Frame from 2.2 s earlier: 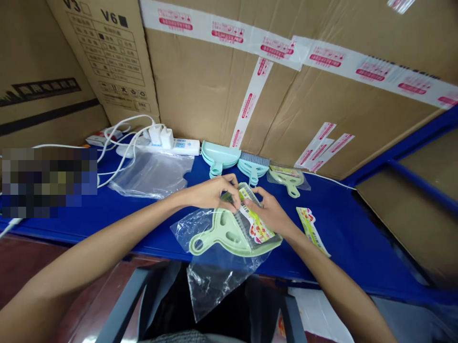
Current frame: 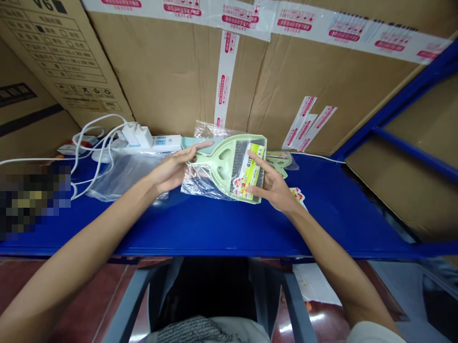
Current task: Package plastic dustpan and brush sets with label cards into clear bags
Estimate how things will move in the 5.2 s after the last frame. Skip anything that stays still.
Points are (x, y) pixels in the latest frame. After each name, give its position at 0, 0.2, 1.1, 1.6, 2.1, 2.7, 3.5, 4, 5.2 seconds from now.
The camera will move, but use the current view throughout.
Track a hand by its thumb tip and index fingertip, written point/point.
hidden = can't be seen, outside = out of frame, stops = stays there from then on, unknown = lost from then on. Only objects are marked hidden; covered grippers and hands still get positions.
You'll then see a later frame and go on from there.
green dustpan and brush set with label: (231, 169) (231, 173) (239, 175) (229, 170) (228, 172) (231, 173) (235, 173) (306, 132) (277, 159)
clear plastic bag: (211, 171) (210, 175) (218, 180) (227, 177) (234, 178) (234, 180) (238, 180) (309, 135) (278, 158)
left hand: (199, 149)/(212, 146) (201, 150)/(213, 149) (204, 155)/(215, 152) (195, 149)/(208, 155) (195, 149)/(208, 151) (197, 151)/(211, 156) (201, 152)/(213, 158) (203, 148)/(217, 156) (208, 153)/(219, 163)
right hand: (246, 192)/(246, 151) (247, 193)/(243, 155) (263, 156)/(243, 155) (258, 166)/(257, 158) (260, 164)/(260, 164) (248, 180)/(245, 166) (258, 165)/(265, 158) (315, 128)/(312, 119) (282, 174)/(280, 175)

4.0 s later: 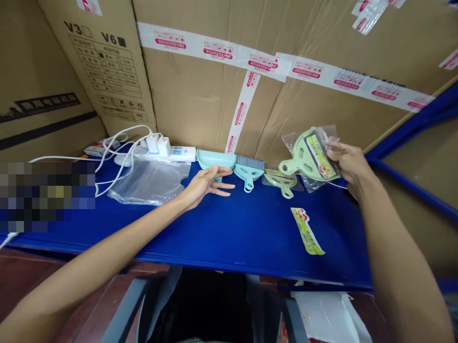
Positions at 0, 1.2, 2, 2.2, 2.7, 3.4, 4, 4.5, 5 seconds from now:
green dustpan and brush set with label: (311, 156) (283, 178) stops
clear plastic bag: (313, 159) (283, 177) (285, 178) (285, 177) (284, 176) (287, 178) stops
light blue dustpan: (215, 159) (215, 159) (215, 161) (216, 162) (217, 162) (217, 157) (257, 227) (216, 220) (221, 220)
light blue dustpan: hidden hidden hidden hidden hidden (219, 161) (264, 232) (270, 228) (269, 230)
left hand: (223, 164)/(233, 171) (225, 168)/(233, 178) (219, 165)/(222, 176) (215, 167)/(216, 175) (217, 175)/(216, 179) (213, 166)/(209, 171) (246, 284)/(255, 283) (197, 273)/(208, 275) (216, 244)/(220, 235)
right hand: (321, 154)/(318, 146) (289, 193)/(287, 194) (286, 193)/(289, 191) (287, 192)/(288, 193) (286, 193)/(289, 196) (298, 165)/(295, 165) (270, 189)/(260, 197) (273, 213)/(271, 209) (264, 219)/(258, 208)

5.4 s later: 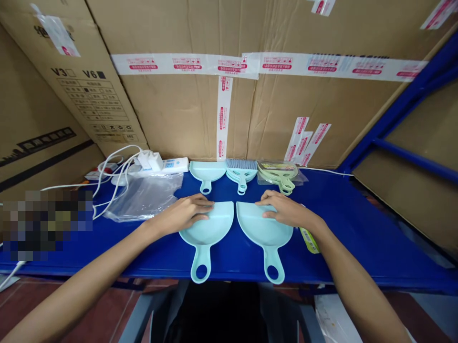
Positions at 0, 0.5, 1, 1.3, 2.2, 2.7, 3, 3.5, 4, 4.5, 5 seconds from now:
light blue dustpan: (209, 225) (203, 226) stops
light blue hand brush: hidden hidden hidden (239, 175) (196, 226) (202, 224) (207, 222) (207, 226) (202, 225) (197, 225) (201, 224)
light blue hand brush: (241, 171) (241, 171) (241, 171) (240, 170) (198, 220) (260, 227) (262, 224) stops
left hand: (209, 218)/(217, 211) (209, 209)/(214, 203) (205, 192)/(209, 188) (196, 181)/(198, 182) (181, 168)/(184, 174) (194, 199)/(198, 200) (192, 292)/(205, 254) (186, 286)/(213, 269) (174, 281)/(200, 262) (174, 286)/(190, 262) (189, 281)/(204, 265)
right hand: (263, 216)/(254, 207) (258, 201)/(250, 195) (240, 190)/(236, 189) (240, 177)/(236, 177) (197, 258)/(178, 253) (278, 270)/(256, 267) (271, 277)/(262, 259) (276, 262)/(260, 240) (276, 260)/(261, 240) (280, 258)/(259, 240) (281, 257)/(262, 242)

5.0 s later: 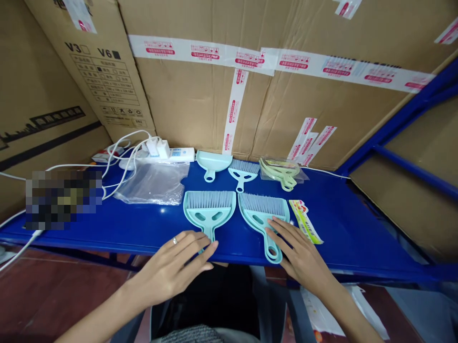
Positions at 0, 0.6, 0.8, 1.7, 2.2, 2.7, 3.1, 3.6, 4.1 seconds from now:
left hand: (200, 258)/(215, 245) (196, 227)/(214, 220) (193, 227)/(212, 221) (209, 187)/(216, 178) (213, 182)/(217, 172) (203, 173)/(210, 171) (204, 175)/(210, 175) stops
right hand: (281, 243)/(265, 230) (279, 235)/(260, 222) (278, 235)/(257, 221) (233, 189)/(236, 180) (239, 181)/(236, 169) outside (287, 188)/(287, 173) (279, 189)/(277, 174) (277, 244)/(252, 189)

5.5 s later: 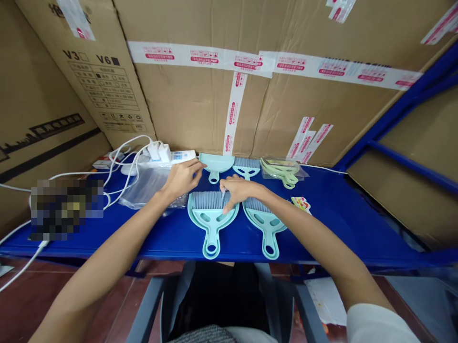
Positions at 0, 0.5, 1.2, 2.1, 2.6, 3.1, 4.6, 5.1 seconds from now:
light blue dustpan: (213, 212) (213, 211) (225, 206) (248, 173) (217, 203) (218, 215) (219, 205) (219, 205)
light blue hand brush: (212, 211) (213, 209) (227, 203) (247, 172) (218, 201) (219, 213) (219, 205) (219, 205)
yellow label card: hidden hidden hidden hidden hidden (309, 219) (221, 184) (224, 194)
yellow label card: hidden hidden hidden hidden hidden (308, 215) (233, 192) (239, 195)
left hand: (202, 167)/(208, 168) (206, 167)/(210, 167) (218, 197)/(224, 192) (225, 181)/(227, 177) (194, 225)/(198, 216) (217, 257)/(216, 231) (216, 249)/(228, 235) (212, 206)/(214, 197)
right hand: (226, 216)/(223, 193) (216, 197)/(219, 194) (221, 182)/(227, 179) (264, 165)/(267, 169) (289, 182)/(286, 184) (293, 206)/(298, 198) (236, 181)/(239, 178) (245, 185)/(240, 176)

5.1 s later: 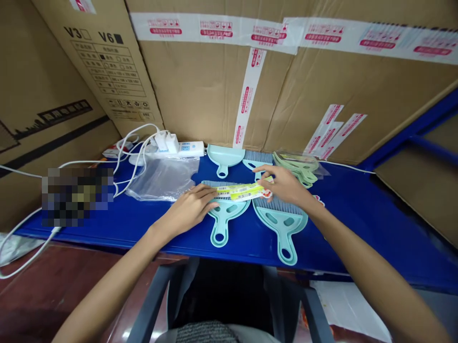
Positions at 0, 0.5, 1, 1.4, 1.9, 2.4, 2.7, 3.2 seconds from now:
yellow label card: (249, 193) (280, 201) (276, 200) stops
left hand: (219, 203)/(222, 194) (220, 205)/(223, 196) (217, 203)/(222, 196) (217, 204)/(221, 196) (217, 207)/(224, 200) (216, 204)/(221, 197) (214, 204)/(220, 198) (126, 191)/(118, 183)
right hand: (257, 182)/(251, 172) (281, 202)/(275, 191) (275, 202)/(271, 198) (273, 202)/(270, 195) (275, 205)/(269, 195) (282, 194)/(277, 191) (284, 191)/(280, 193) (284, 191)/(279, 194)

